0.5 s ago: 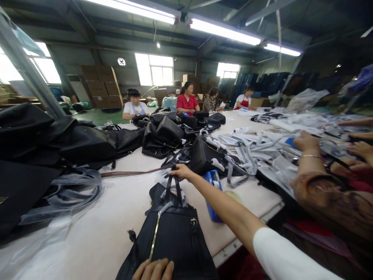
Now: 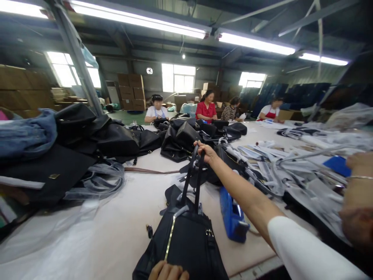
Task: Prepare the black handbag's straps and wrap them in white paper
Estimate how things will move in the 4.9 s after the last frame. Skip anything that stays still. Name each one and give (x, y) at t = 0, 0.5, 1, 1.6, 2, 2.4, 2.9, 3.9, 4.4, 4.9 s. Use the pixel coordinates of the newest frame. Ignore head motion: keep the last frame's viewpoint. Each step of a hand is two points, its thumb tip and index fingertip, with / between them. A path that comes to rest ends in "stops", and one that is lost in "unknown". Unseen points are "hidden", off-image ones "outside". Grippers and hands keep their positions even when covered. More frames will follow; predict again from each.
black handbag with gold zipper: (184, 245) (184, 244) (186, 255) (192, 257) (192, 257) (192, 260) (199, 257) (189, 254) stops
right hand: (198, 142)/(197, 143) (174, 133)/(175, 132) (152, 203)/(136, 202) (161, 202)/(153, 202) (165, 206)/(156, 207) (140, 230)/(136, 229) (160, 215)/(148, 217) outside outside (267, 231)/(257, 224)

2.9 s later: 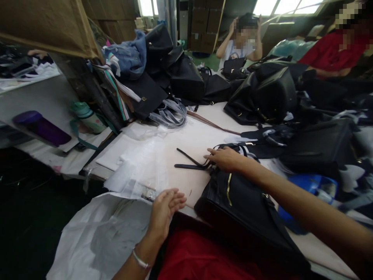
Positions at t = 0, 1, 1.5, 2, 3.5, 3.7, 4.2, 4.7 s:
black handbag with gold zipper: (244, 210) (246, 204) (246, 204) (246, 204) (237, 199) (235, 195) stops
translucent white paper sleeve: hidden (160, 170) hidden hidden (167, 156) stops
left hand: (173, 191)/(176, 190) (155, 190)/(164, 184) unknown
right hand: (218, 161)/(206, 157) (169, 191)/(169, 192) (181, 226)/(178, 225) (369, 259)/(346, 241) (187, 150)/(191, 147) (187, 151)/(187, 151) (191, 154)/(188, 154) (191, 158)/(190, 157)

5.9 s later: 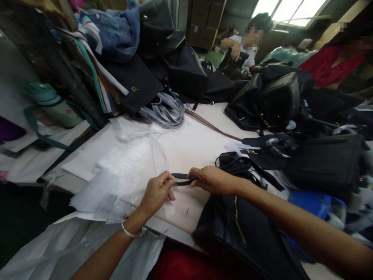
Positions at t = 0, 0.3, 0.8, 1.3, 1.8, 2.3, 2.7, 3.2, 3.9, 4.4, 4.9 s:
black handbag with gold zipper: (245, 229) (246, 230) (247, 226) (244, 224) (245, 219) (246, 222) (245, 226) (246, 226) (244, 225) (243, 227) (243, 232)
translucent white paper sleeve: (170, 193) (173, 190) (179, 156) (182, 160) (189, 152) (182, 156) stops
translucent white paper sleeve: hidden hidden hidden hidden hidden (169, 178) (170, 175) (169, 183) (159, 192) (161, 191) (179, 189)
left hand: (177, 180)/(177, 184) (180, 170)/(181, 172) (198, 165)/(203, 169) (185, 182)/(197, 171) (193, 173)/(200, 166) (178, 169)/(177, 172) (176, 178)/(175, 168) (173, 179)/(171, 182) (165, 178)/(164, 182) (167, 180)/(166, 183) (184, 181)/(184, 186)
right hand: (193, 184)/(190, 179) (195, 179)/(197, 178) (199, 173)/(198, 162) (194, 164)/(197, 165) (200, 155)/(199, 162) (193, 174)/(181, 156) (178, 171)/(180, 173) (176, 172)/(181, 178) (189, 175)/(189, 173) (192, 179)/(192, 175) (186, 185)/(185, 175)

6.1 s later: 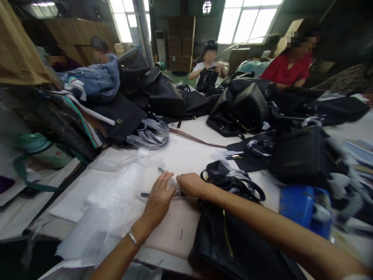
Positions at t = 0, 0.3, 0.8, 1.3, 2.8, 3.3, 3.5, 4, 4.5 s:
black handbag with gold zipper: (240, 237) (243, 244) outside outside outside outside outside outside outside
translucent white paper sleeve: (168, 177) (156, 198) outside hidden hidden hidden outside outside outside
translucent white paper sleeve: (160, 195) (173, 205) outside hidden hidden hidden hidden outside outside
left hand: (174, 192)/(176, 194) (178, 201)/(178, 205) outside unknown
right hand: (181, 186)/(180, 183) (182, 199)/(184, 196) outside unknown

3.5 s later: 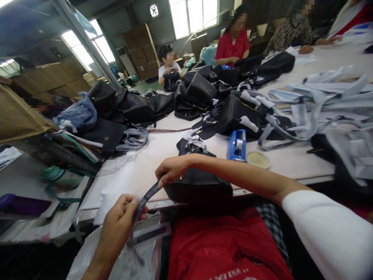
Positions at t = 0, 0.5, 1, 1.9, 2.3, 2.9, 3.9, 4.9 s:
black handbag with gold zipper: (197, 180) (198, 176) (198, 172) (197, 173) (197, 172) (198, 172) (198, 172) (197, 176)
translucent white paper sleeve: (139, 214) (148, 200) (151, 185) (160, 178) (162, 176) (165, 173) stops
translucent white paper sleeve: (143, 229) (153, 210) (156, 194) (162, 184) (163, 178) (165, 175) stops
left hand: (142, 197)/(141, 203) (154, 179)/(152, 184) (161, 162)/(158, 168) (174, 154)/(172, 156) (177, 153)/(176, 155) (178, 152)/(178, 152) (184, 151)/(182, 154) (181, 151)/(180, 154)
right hand: (159, 192)/(163, 187) (160, 186)/(163, 182) (167, 168)/(168, 165) (178, 159)/(177, 157) (184, 153)/(183, 152) (193, 151)/(188, 146) (193, 144)/(187, 139) (186, 151)/(183, 152)

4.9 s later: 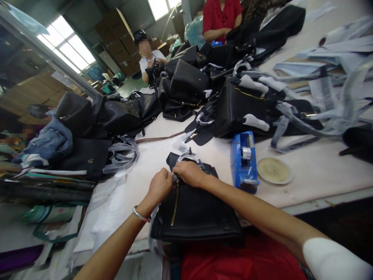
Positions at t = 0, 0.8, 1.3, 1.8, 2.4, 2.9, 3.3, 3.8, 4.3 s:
translucent white paper sleeve: (157, 208) (164, 197) (183, 162) (178, 175) (171, 194) (173, 193) (175, 188) (179, 183) (172, 184)
translucent white paper sleeve: (154, 216) (162, 201) (186, 163) (181, 177) (174, 196) (176, 194) (178, 190) (181, 185) (175, 186)
left hand: (171, 174)/(171, 178) (177, 172)/(178, 176) (185, 167)/(183, 168) (193, 168)/(190, 171) (189, 185)/(186, 186) (184, 173)/(183, 178) (183, 171)/(181, 176) (181, 172)/(183, 180) (173, 171)/(172, 180)
right hand: (177, 174)/(175, 174) (189, 174)/(188, 174) (194, 169)/(194, 171) (196, 169)/(194, 168) (195, 173)/(195, 173) (196, 174)/(195, 175) (186, 168)/(185, 165) (185, 169)/(183, 167) (180, 168)/(180, 168)

